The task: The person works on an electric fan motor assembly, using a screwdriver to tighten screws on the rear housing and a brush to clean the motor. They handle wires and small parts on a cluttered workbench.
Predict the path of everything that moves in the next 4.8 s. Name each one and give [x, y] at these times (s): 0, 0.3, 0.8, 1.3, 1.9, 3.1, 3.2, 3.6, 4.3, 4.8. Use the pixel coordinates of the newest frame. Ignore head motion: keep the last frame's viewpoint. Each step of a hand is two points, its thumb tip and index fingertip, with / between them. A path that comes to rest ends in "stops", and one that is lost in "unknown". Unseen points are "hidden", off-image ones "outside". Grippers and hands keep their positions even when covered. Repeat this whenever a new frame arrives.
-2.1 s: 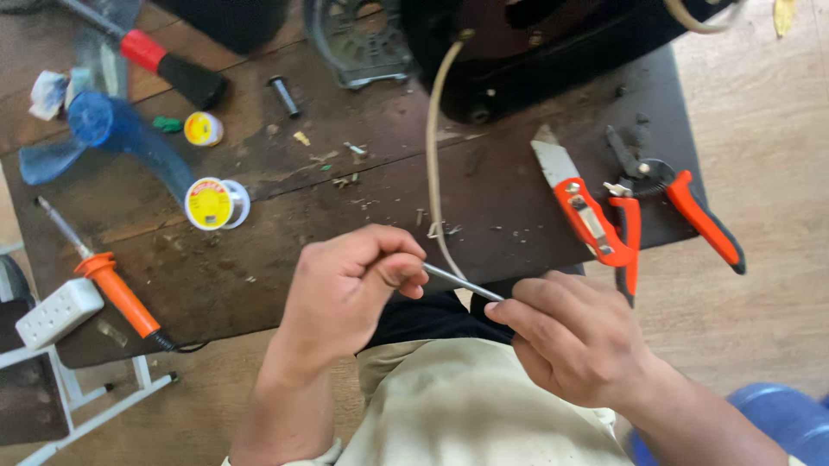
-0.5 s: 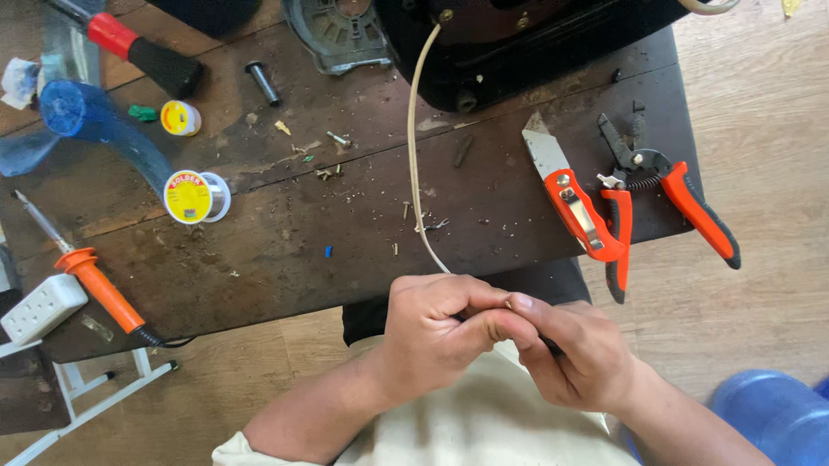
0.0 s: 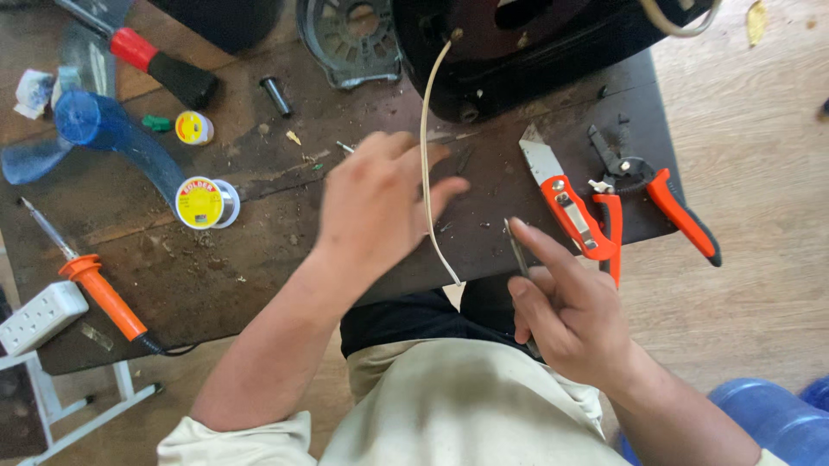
metal T-handle screwdriver: [522, 263] [509, 244] [484, 261] [491, 272] [484, 273] [511, 3] outside outside [506, 2] outside
small black cable clamp: [464, 160] [394, 138] [433, 226] [406, 225] [437, 240] outside outside outside outside outside
cream power cord: [425, 162] [425, 162] [425, 162] [425, 162] [425, 162] [425, 162] [425, 162] [403, 138] [420, 124] [413, 113]
left hand: [451, 185]/[434, 159] [399, 155]/[382, 141] [429, 232]/[410, 213] [420, 231]/[394, 196] [409, 247]/[398, 249] outside outside outside outside outside
right hand: [519, 283]/[515, 223] [506, 265]/[498, 200] [482, 280]/[475, 214] [490, 284]/[482, 219] [486, 286]/[480, 225] [511, 36]/outside [516, 24]/outside [508, 19]/outside [500, 25]/outside [507, 7]/outside

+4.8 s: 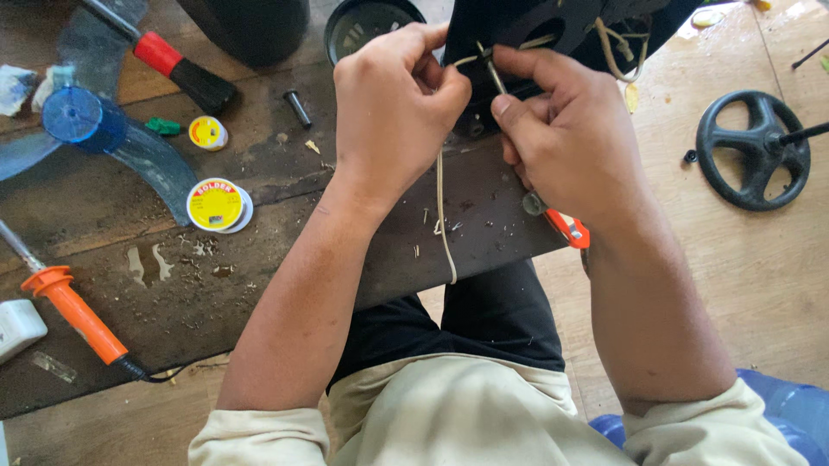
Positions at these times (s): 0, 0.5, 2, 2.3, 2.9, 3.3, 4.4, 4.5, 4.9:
metal T-handle screwdriver: [500, 85] [514, 72] [509, 60] [528, 127] [525, 138] [507, 69] [549, 159] [550, 146] [615, 220]
small black cable clamp: [486, 54] [507, 40] hidden hidden hidden hidden hidden hidden hidden
cream power cord: [440, 171] [455, 168] [451, 184] [446, 191] [449, 190] [451, 190] [464, 192] [468, 193] [494, 169]
left hand: [458, 68]/[455, 27] [482, 49]/outside [480, 55]/[477, 9] [473, 63]/[471, 21] [476, 69]/[476, 27] [477, 67]/[475, 32] [484, 76]/[484, 40] [488, 79]/[489, 38] [493, 112]/[485, 59]
right hand: [501, 105]/[494, 62] [511, 93]/[511, 57] [520, 76]/[532, 105] [519, 66]/[500, 92] [512, 72]/[515, 107] [501, 76]/[521, 95] [506, 65]/[526, 100] [509, 59]/[525, 104] [672, 178]/[681, 187]

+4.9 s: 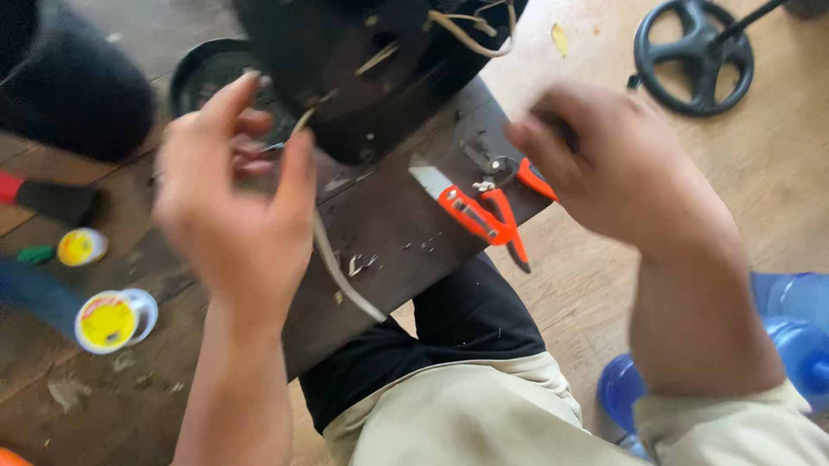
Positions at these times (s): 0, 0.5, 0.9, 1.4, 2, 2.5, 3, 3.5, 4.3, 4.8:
metal T-handle screwdriver: [494, 184] [593, 221] [640, 207] [612, 212] hidden hidden [478, 386] [408, 292] [388, 210] [376, 162]
orange utility knife: [462, 207] [431, 222] [402, 235] [448, 218] [443, 236] stops
orange-handled wire stripper: [510, 185] [503, 193] [537, 170] [520, 172] [529, 163] [519, 254] stops
left hand: [298, 141]/[254, 94] [447, 270]/[464, 228] [423, 264]/[380, 241] [473, 265]/[480, 242] [534, 255]/[499, 177] [297, 321]/[286, 296] [288, 348]/[284, 337] [348, 316]/[341, 309] [339, 266]/[285, 225] [308, 164]/[264, 108]
right hand: [518, 129]/[536, 131] [550, 218]/[553, 206] [582, 196]/[588, 187] [570, 199]/[578, 200] [569, 197]/[580, 201] [567, 215]/[565, 206] [473, 413]/[467, 416] [429, 308]/[410, 276] [407, 286]/[356, 243] [392, 184]/[366, 140]

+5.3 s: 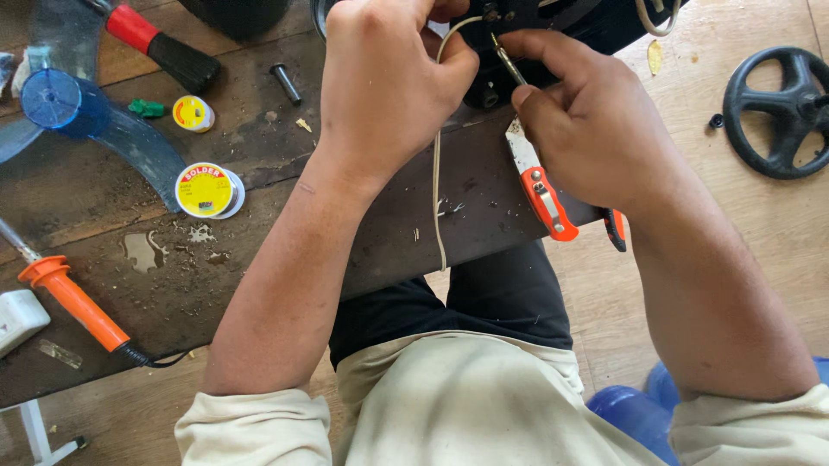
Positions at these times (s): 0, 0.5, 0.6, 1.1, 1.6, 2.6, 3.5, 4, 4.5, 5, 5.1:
metal T-handle screwdriver: [514, 73] [511, 68] [509, 64] [519, 39] [532, 43] [538, 10] [565, 103] [556, 102] [519, 21] [530, 114] [526, 111]
small black cable clamp: [492, 18] [492, 18] [492, 18] outside outside outside outside outside outside outside outside
cream power cord: [437, 155] [438, 153] [436, 148] [436, 136] [447, 135] [458, 134] [452, 134] [447, 141] [453, 136] [447, 135] [446, 134]
left hand: [460, 33]/[463, 6] [465, 29]/[463, 9] [463, 25]/[458, 4] outside outside outside [480, 2]/outside [472, 7]/outside [487, 5]/outside outside [480, 3]/outside
right hand: [524, 95]/[503, 51] [517, 91]/[489, 46] [518, 88]/[490, 44] [528, 65]/[510, 13] [532, 45]/outside [547, 28]/[565, 50] [525, 29]/[532, 72] [524, 24]/[501, 61] [517, 33]/[536, 54] [520, 17]/[494, 42] [518, 25]/[497, 63]

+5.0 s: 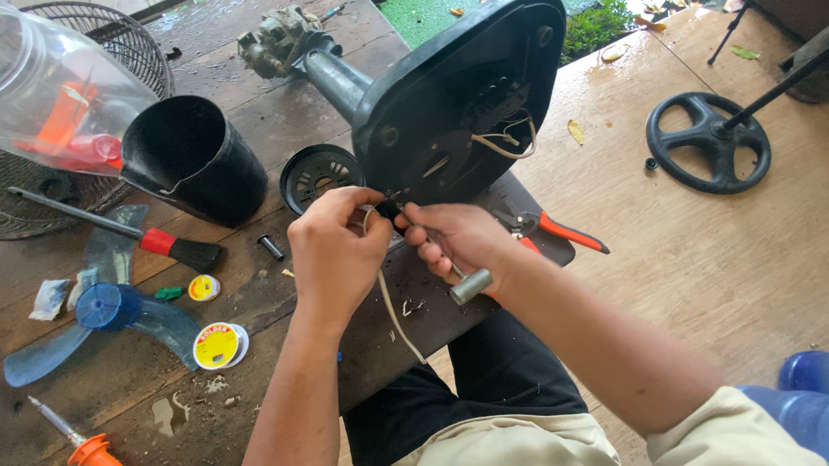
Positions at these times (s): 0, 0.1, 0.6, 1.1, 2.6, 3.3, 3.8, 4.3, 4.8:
metal T-handle screwdriver: [444, 255] [443, 253] [409, 205] [443, 247] [413, 222] [435, 231] [441, 242] [430, 225] [423, 226]
cream power cord: [385, 291] [383, 291] [389, 291] [385, 292] [394, 294] [400, 289] stops
left hand: [374, 209]/[376, 194] [376, 211]/[376, 195] [384, 218]/[378, 194] [381, 221]/[368, 188] [393, 219]/[400, 198] [399, 222]/[401, 196] [394, 221]/[404, 196] [389, 225]/[403, 197] [393, 208]/[371, 183]
right hand: [410, 204]/[401, 222] [412, 208]/[410, 232] [408, 210]/[426, 212] [406, 206]/[415, 224] [436, 259]/[430, 244] [442, 225]/[429, 220] [428, 233]/[410, 220] [439, 229]/[426, 227] [438, 247]/[433, 227]

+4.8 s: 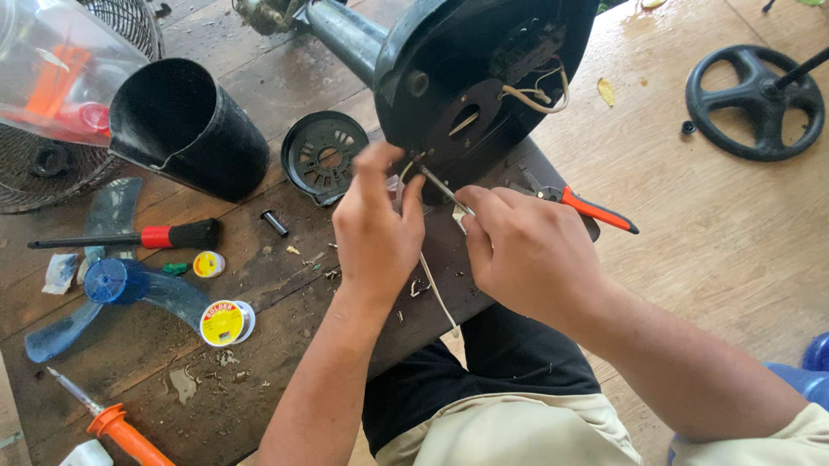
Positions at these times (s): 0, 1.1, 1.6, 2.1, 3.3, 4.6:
metal T-handle screwdriver: [449, 195] [441, 190] [450, 195] [479, 209] [449, 190] [446, 175]
cream power cord: [424, 261] [415, 266] [418, 269] [422, 269] [430, 283] [426, 274]
left hand: [418, 174]/[395, 146] [402, 165]/[396, 164] [403, 166]/[388, 164] [407, 162]/[388, 164] [427, 186]/[435, 163] [423, 171]/[408, 151]
right hand: [466, 219]/[460, 197] [468, 219]/[467, 209] [450, 207]/[462, 214] [452, 197]/[471, 214] [463, 247]/[475, 211] [482, 208]/[478, 195]

